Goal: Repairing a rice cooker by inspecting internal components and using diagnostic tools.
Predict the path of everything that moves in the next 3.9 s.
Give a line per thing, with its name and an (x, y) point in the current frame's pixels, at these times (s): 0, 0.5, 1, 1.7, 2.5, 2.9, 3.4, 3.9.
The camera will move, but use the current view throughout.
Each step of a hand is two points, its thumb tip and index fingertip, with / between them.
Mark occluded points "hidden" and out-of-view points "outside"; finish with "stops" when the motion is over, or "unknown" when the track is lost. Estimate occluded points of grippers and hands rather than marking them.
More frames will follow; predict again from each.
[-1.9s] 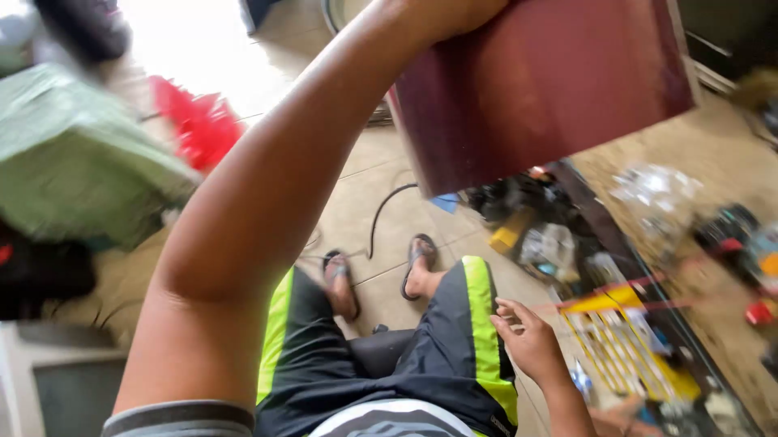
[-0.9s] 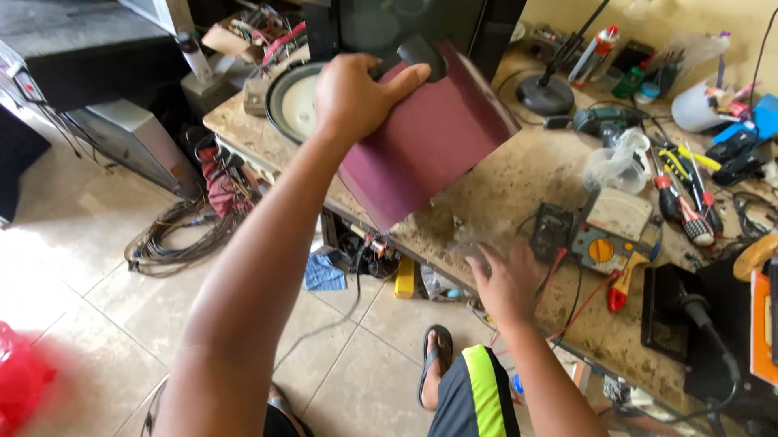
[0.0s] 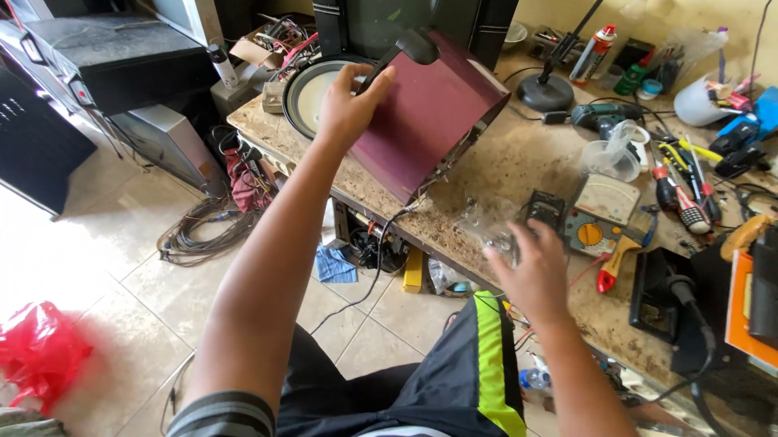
magenta rice cooker: (419, 115) (439, 118) (439, 118) (439, 118) (439, 118) (439, 118) (439, 118) (431, 118)
CRT television: (407, 24) (407, 24) (407, 24) outside (420, 34) stops
left hand: (389, 70)/(376, 77) (342, 82)/(353, 95) outside outside outside (271, 255)/(269, 257) (402, 268)/(362, 228) (411, 202)/(378, 185)
right hand: (490, 248)/(510, 221) (555, 135)/(561, 126) (508, 62)/(517, 67) (483, 58)/(503, 61) (502, 65)/(514, 52) (615, 127)/(622, 124) (569, 124)/(559, 113) (575, 129)/(568, 135)

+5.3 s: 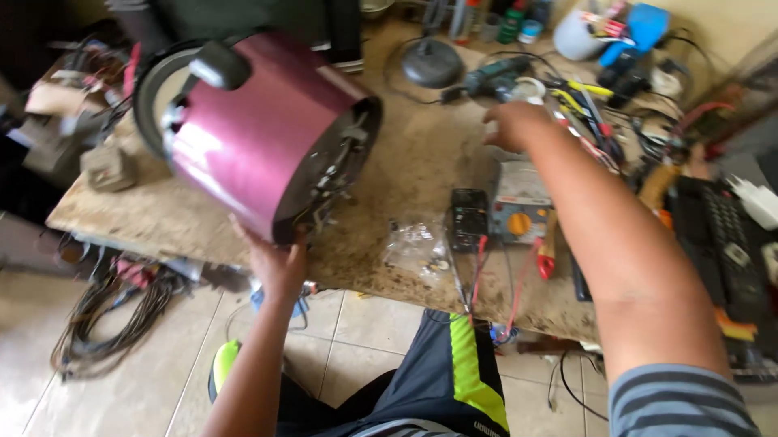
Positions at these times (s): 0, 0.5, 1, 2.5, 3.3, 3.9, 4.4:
magenta rice cooker: (267, 134) (255, 129) (291, 145) (261, 146) (272, 148) (281, 150) (268, 134)
black desk lamp: (432, 63) (432, 63) (432, 63) (432, 63) (423, 59) (417, 82) (419, 121)
left hand: (304, 233)/(234, 218) (299, 235)/(229, 224) (290, 231)/(225, 223) (214, 228)/(195, 218) (234, 226)/(214, 222) (239, 223)/(216, 224) (231, 221)/(215, 212)

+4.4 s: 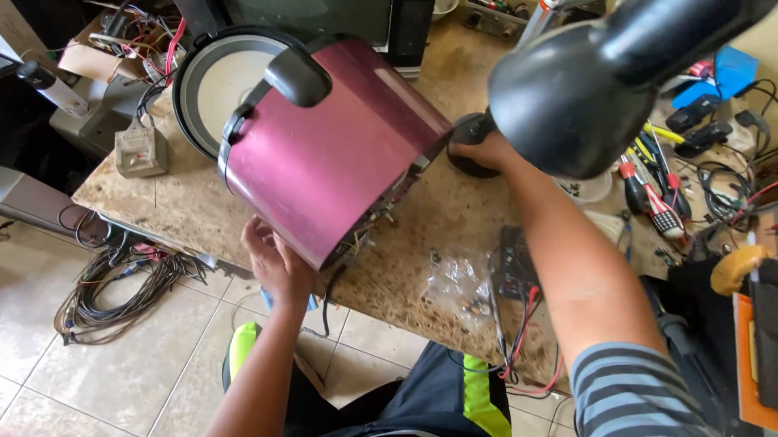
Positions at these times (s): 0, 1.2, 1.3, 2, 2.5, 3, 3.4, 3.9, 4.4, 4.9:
magenta rice cooker: (331, 148) (328, 153) (326, 154) (325, 171) stops
black digital multimeter: (517, 265) (517, 265) (517, 265) (517, 265) (519, 246) (519, 250) (502, 230) (534, 222) (539, 183) (539, 179)
clear plastic bag of thermostats: (462, 289) (462, 289) (462, 289) (462, 289) (464, 291) (469, 292) (447, 267) (429, 244) hidden hidden
left hand: (277, 234)/(259, 221) (267, 236)/(265, 221) (266, 237)/(265, 224) (387, 323)/(374, 301) (454, 281)/(452, 254) (472, 324)/(455, 266) (444, 290)/(438, 246) (500, 241)/(503, 229) (534, 154)/(529, 166) (535, 163)/(535, 171)
right hand: (453, 150)/(483, 129) (524, 142)/(521, 129) (522, 149)/(522, 122) (502, 342)/(501, 323) (528, 299)/(534, 288) (540, 303)/(554, 287) (492, 251)/(518, 212) (526, 216)/(544, 191) (520, 205)/(554, 167) (526, 199)/(551, 165)

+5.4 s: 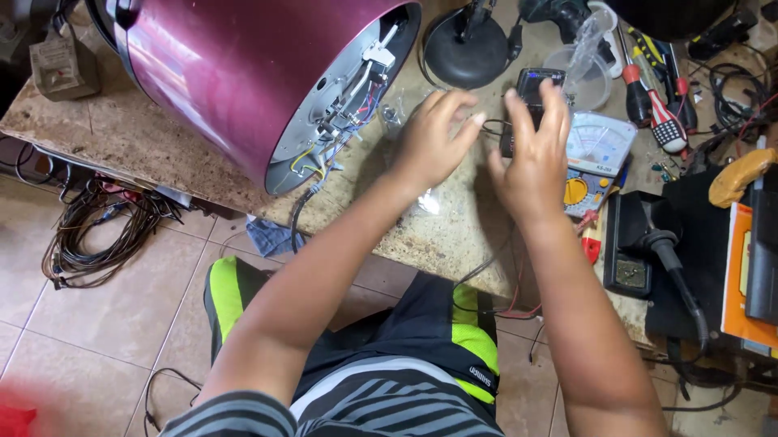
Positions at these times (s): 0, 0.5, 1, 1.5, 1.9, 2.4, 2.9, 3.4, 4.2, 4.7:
clear plastic bag of thermostats: hidden (409, 179) (424, 155) (417, 164) (414, 168) (432, 150) (430, 142) (420, 145) (412, 140) (406, 144)
left hand: (477, 122)/(473, 106) (415, 212)/(389, 169) (408, 190)/(397, 151) (392, 180)/(392, 159) (399, 177)/(388, 162) (428, 146)/(417, 153) (434, 158)/(429, 148) (429, 152)/(418, 145) (425, 151)/(414, 151) (420, 145)/(406, 149)
right hand: (494, 148)/(506, 101) (423, 163)/(419, 145) (443, 148)/(440, 131) (438, 149)/(439, 138) (434, 152)/(434, 143) (444, 137)/(435, 140) (441, 144)/(435, 139) (434, 146)/(427, 141) (441, 142)/(430, 142) (432, 155)/(429, 150)

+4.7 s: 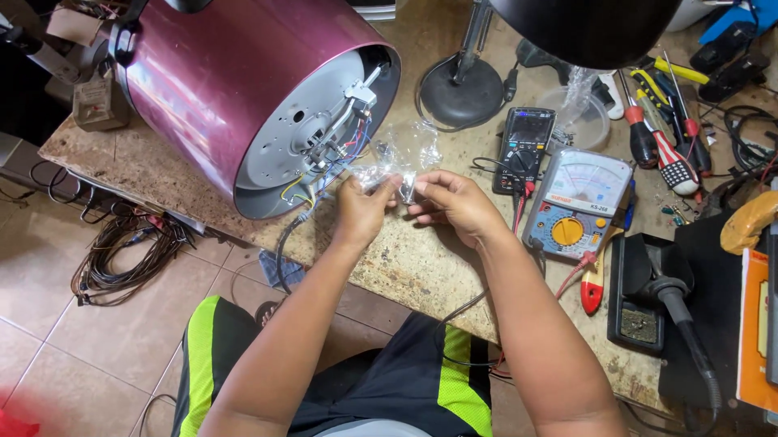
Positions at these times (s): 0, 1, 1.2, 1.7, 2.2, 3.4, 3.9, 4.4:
small metal thermostat: hidden (412, 197) (410, 196) (428, 202) hidden hidden hidden hidden
left hand: (403, 179)/(390, 183) (381, 176)/(385, 175) (375, 176)/(380, 176) (368, 175)/(377, 177) (392, 186)/(389, 182) (383, 180)/(385, 179) (402, 197)/(392, 183) (392, 190)/(390, 181)
right hand: (415, 188)/(413, 184) (409, 210)/(413, 191) (407, 213)/(410, 191) (434, 213)/(432, 195) (408, 206)/(407, 182) (406, 204)/(406, 179) (406, 210)/(411, 191) (409, 203)/(415, 180)

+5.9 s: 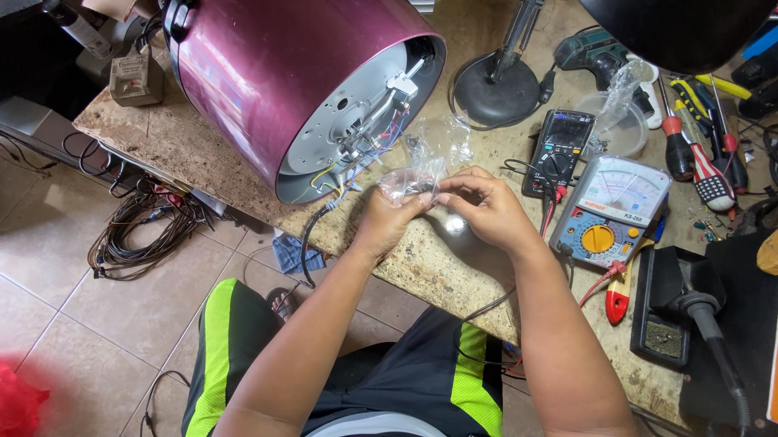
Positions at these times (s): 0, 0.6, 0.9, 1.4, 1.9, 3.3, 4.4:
clear plastic bag of thermostats: (411, 185) (485, 146) (524, 128) (474, 159) (470, 166) stops
small metal thermostat: hidden (454, 199) (457, 198) (440, 193) (444, 203) (432, 193) (425, 198)
white magnifying glass: (643, 78) (643, 78) (643, 78) (643, 78) (643, 78) hidden (412, 225)
left hand: (432, 198)/(422, 172) (440, 216)/(435, 182) (461, 204)/(453, 190) (440, 202)/(438, 186) (435, 206)/(432, 194) (436, 199)/(435, 185) (427, 209)/(419, 172)
right hand: (441, 200)/(437, 186) (499, 161)/(507, 162) (529, 149)/(540, 150) (481, 177)/(509, 173) (456, 199)/(451, 191) (732, 61)/(721, 72) (434, 260)/(455, 239)

